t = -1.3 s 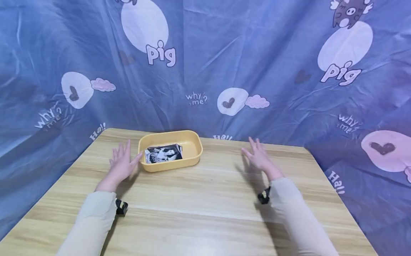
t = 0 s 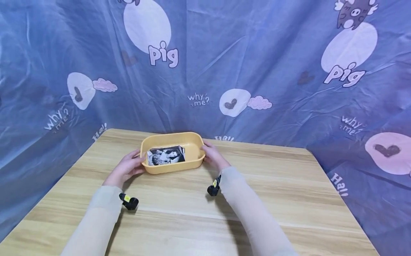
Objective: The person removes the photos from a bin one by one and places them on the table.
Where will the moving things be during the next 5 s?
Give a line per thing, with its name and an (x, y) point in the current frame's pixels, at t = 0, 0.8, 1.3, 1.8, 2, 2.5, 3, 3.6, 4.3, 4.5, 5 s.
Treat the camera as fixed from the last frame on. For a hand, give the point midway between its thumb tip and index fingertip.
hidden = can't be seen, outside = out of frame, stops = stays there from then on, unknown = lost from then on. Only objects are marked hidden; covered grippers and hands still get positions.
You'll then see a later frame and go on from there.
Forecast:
yellow plastic bin: (173, 153) (192, 170) (201, 182) stops
black-and-white photo of a woman in a patterned dress: (166, 156) (166, 156) (166, 156) (166, 156) (166, 156) (166, 156) (192, 185) (192, 185) (193, 183) (193, 183) (197, 172)
left hand: (145, 155) (163, 166) (169, 178) stops
right hand: (204, 145) (229, 167) (242, 182) (238, 169) (219, 162) (200, 172) (200, 181) (201, 184) (201, 180) (202, 178) (212, 165)

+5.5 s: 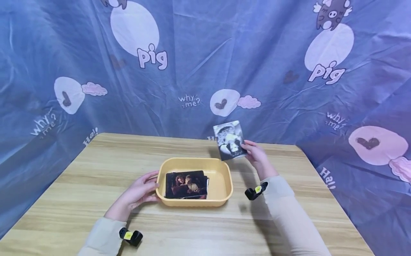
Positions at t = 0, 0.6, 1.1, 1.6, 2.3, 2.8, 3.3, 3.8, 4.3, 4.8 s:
black-and-white photo of a woman in a patterned dress: (230, 140) (239, 155) stops
dark photo of two people: (186, 185) (186, 185) (186, 185) (186, 185) (186, 185) (186, 185) (187, 185) (189, 184) (188, 183) (192, 178)
right hand: (245, 144) (252, 158) (252, 158) (253, 150) (198, 164) (194, 177) (197, 183) (198, 181) (199, 177) (205, 168)

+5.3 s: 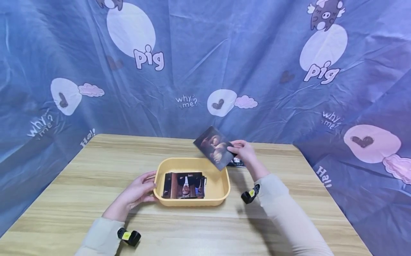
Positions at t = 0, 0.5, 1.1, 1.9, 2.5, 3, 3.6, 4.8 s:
dark photo of two people: (215, 148) (253, 146) (257, 155) stops
right hand: (233, 147) (268, 151) (272, 160) (267, 144) (215, 146) (193, 173) (195, 182) (201, 170)

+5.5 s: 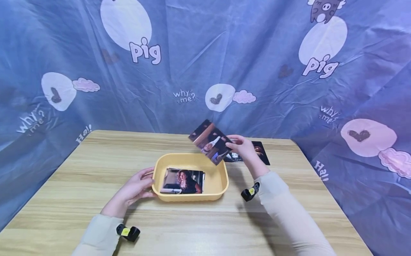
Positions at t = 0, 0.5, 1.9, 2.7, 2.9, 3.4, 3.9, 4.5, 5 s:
color photo of a bottle: (211, 142) (257, 141) (271, 153) stops
right hand: (231, 142) (274, 144) (293, 157) (258, 132) (239, 134) (201, 162) (197, 173) stops

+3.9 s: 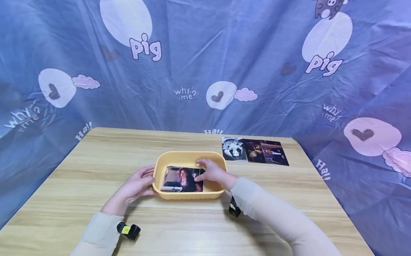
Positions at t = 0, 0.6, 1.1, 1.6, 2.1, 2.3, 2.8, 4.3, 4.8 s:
color photo of a long-haired woman: (183, 179) (183, 178) (183, 177) (183, 176) (185, 163) (195, 150) (240, 139) (288, 154) (286, 155)
right hand: (198, 172) (200, 177) (200, 174) (200, 171) (205, 159) (215, 149) (259, 144) (305, 163) (305, 155)

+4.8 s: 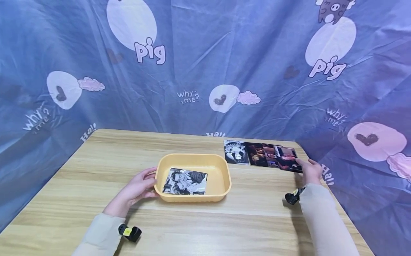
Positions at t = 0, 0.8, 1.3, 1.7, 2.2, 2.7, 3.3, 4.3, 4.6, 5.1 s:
black-and-white photo of a couple: (185, 182) (185, 182) (185, 182) (185, 182) (185, 181) (186, 180) (186, 178) (205, 153) (232, 151) (252, 167)
right hand: (308, 159) (243, 139) (203, 163) (199, 175) (199, 182) (199, 181) (201, 176) (223, 156) (249, 157) (266, 175)

